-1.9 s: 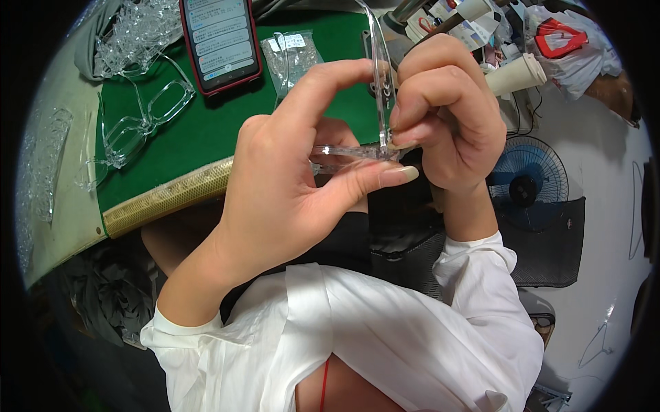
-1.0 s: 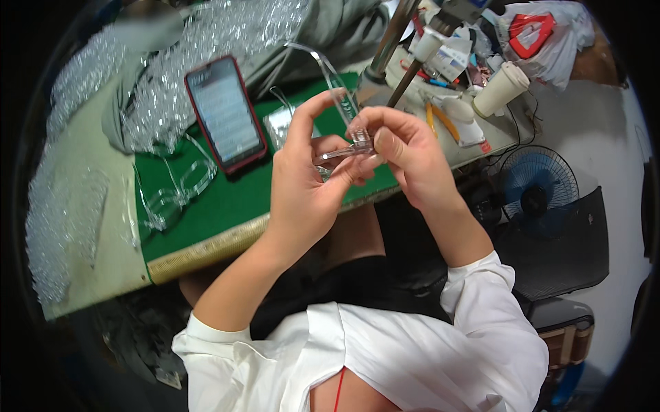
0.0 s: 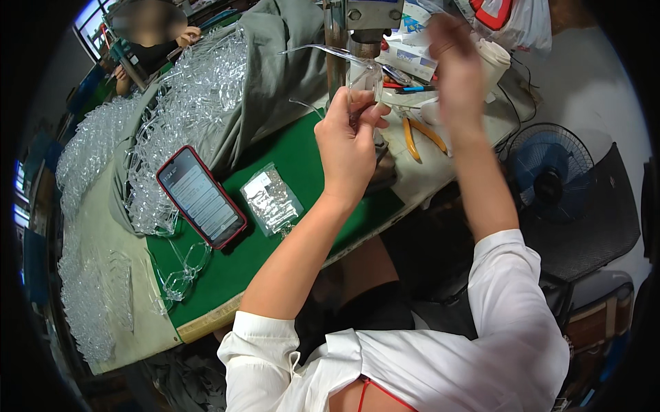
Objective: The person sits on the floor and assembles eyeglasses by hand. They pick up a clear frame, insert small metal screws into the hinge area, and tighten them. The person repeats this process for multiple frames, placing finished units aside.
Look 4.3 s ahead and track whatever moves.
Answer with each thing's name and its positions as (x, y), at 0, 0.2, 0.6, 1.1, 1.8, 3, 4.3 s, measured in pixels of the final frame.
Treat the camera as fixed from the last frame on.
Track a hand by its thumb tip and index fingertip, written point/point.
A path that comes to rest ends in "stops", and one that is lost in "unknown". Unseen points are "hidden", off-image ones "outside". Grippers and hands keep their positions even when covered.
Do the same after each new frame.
clear eyeglass frame: (363, 82) (367, 78) (347, 98) (166, 345) (176, 360) (206, 339) (246, 324)
left hand: (373, 105)/(370, 102) (381, 105)/(378, 101) (371, 144)/(357, 122) (143, 341)/(117, 326) (135, 363)/(130, 321) (187, 351)/(175, 272) (240, 349)/(209, 248)

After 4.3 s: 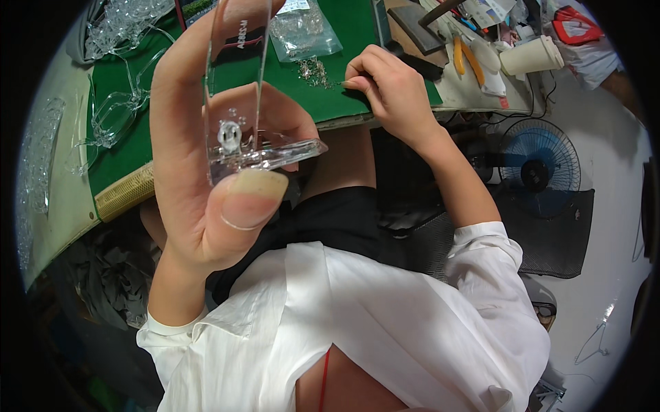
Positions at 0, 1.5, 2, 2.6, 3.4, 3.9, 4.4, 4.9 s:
clear eyeglass frame: (258, 154) (378, 135) (379, 134) (382, 135) (385, 130) (385, 129) (387, 125) (391, 120)
small metal screw: (344, 83) (399, 115) (398, 110) (403, 107) (408, 104) (406, 101) (408, 101) (412, 92)
left hand: (307, 193)/(215, 17) (406, 162)/(373, 45) (405, 158)/(380, 58) (412, 161)/(376, 46) (420, 160)/(379, 49) (418, 158)/(376, 37) (426, 152)/(373, 43) (432, 149)/(378, 36)
right hand: (350, 79)/(356, 77) (383, 106)/(405, 80) (386, 96)/(401, 79) (391, 105)/(404, 73) (402, 101)/(406, 71) (400, 96)/(408, 72) (402, 98)/(407, 71) (397, 92)/(413, 64)

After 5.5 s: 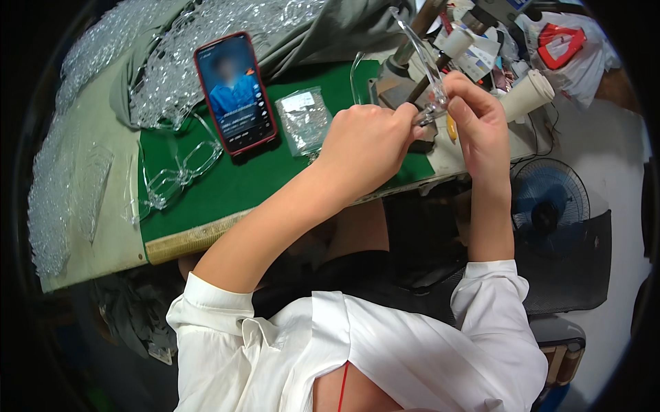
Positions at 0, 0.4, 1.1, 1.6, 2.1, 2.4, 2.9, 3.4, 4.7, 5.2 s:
clear eyeglass frame: (427, 109) (455, 73) (455, 56) (437, 68) (93, 251) (93, 229) (92, 218) hidden hidden hidden
clear eyeglass frame: hidden hidden hidden hidden hidden hidden hidden hidden (144, 77) (127, 174)
nested stack of clear eyeglass frames: (91, 194) (91, 194) (91, 194) (91, 194) (91, 194) (91, 194) (91, 194) (90, 175) hidden hidden
left hand: (414, 131)/(403, 122) (451, 94)/(433, 94) (450, 77)/(433, 81) (428, 100)/(416, 99) (81, 259)/(89, 249) (82, 238)/(90, 229) (98, 217)/(107, 216) (99, 216)/(99, 183) (158, 57)/(156, 64) (119, 132)/(118, 150)
right hand: (445, 101)/(434, 94) (472, 58)/(470, 57) unknown

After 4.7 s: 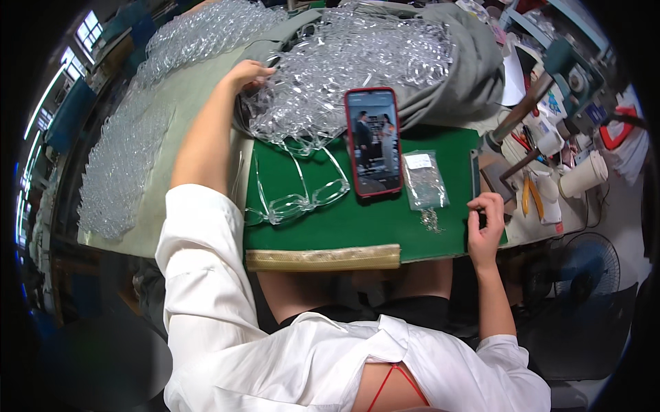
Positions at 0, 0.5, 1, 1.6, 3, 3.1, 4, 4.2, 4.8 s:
clear eyeglass frame: hidden hidden hidden (254, 157) (346, 277) (356, 282) (389, 288) (382, 292) (383, 298)
clear eyeglass frame: (263, 84) (244, 178) (250, 200) (250, 200) hidden hidden hidden hidden hidden
left hand: (275, 68)/(270, 74) (235, 132)/(225, 147) (257, 96)/(256, 87) (277, 80)/(271, 90) (332, 287)/(350, 234) (346, 290)/(362, 235) (391, 290)/(407, 279) (387, 285)/(398, 273) (375, 277)/(398, 270)
right hand: (475, 212)/(476, 207) (478, 211)/(478, 208) (477, 205)/(477, 201) (438, 247)/(434, 225) (459, 248)/(454, 234) (457, 253)/(456, 234) (468, 227)/(465, 220) (462, 228)/(462, 222) (462, 217)/(462, 214)

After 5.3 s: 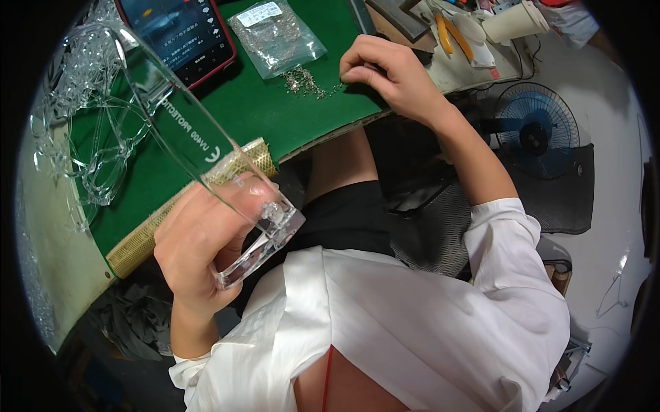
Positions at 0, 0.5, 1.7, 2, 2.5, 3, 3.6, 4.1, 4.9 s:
clear eyeglass frame: (262, 245) (264, 245) (292, 139) (310, 145) (366, 150) (365, 152) (369, 158) (372, 161) (372, 153)
small metal screw: hidden (344, 84) hidden hidden (427, 124) (413, 117) (419, 121) stops
left hand: (248, 211)/(255, 191) (250, 211)/(258, 189) (281, 160)/(297, 121) (282, 170)/(313, 120) (330, 159)/(364, 132) (322, 162)/(360, 133) (318, 167)/(361, 136) (328, 173)/(366, 145) (344, 173)/(371, 146)
right hand: (347, 76)/(349, 69) (352, 78)/(352, 71) (345, 67)/(352, 63) (347, 65)/(354, 62) (418, 113)/(432, 92) (403, 111)/(420, 84) (405, 116)/(420, 82) (405, 119)/(420, 89) (407, 115)/(412, 82)

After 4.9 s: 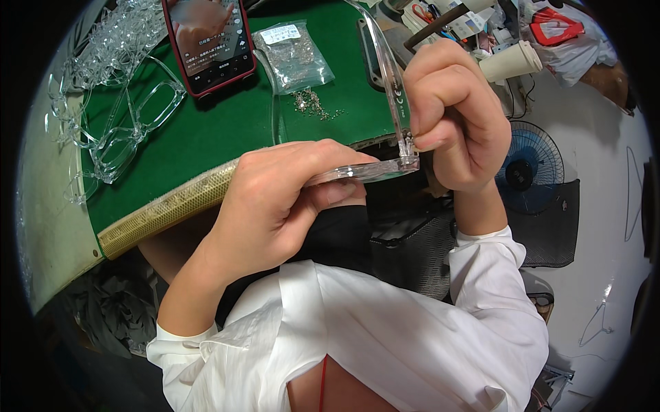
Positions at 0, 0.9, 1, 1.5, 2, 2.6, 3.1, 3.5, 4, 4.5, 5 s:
clear eyeglass frame: (366, 169) (363, 164) (363, 165) (369, 157) (419, 84) (458, 15) (471, 8) (405, 19) (119, 241) (146, 186) (192, 183)
small metal screw: (411, 139) (411, 126) (412, 127) (417, 126) hidden hidden hidden hidden hidden hidden hidden
left hand: (340, 185)/(366, 162) (332, 173)/(359, 151) (335, 174)/(360, 153) (352, 174)/(366, 155) (390, 111)/(410, 93) (454, 33)/(454, 26) (460, 29)/(460, 23) (412, 31)/(432, 9) (34, 184)/(62, 113) (138, 228)/(147, 64) (184, 209)/(165, 70)
right hand: (399, 135)/(405, 110) (403, 121)/(408, 102) (407, 124)/(409, 103) (411, 119)/(414, 105) (465, 58)/(461, 43) (530, 39)/(519, 37) (615, 91)/(612, 79) (547, 46)/(542, 36) (337, 111)/(346, 99) (355, 107)/(355, 98) (344, 109)/(351, 102)

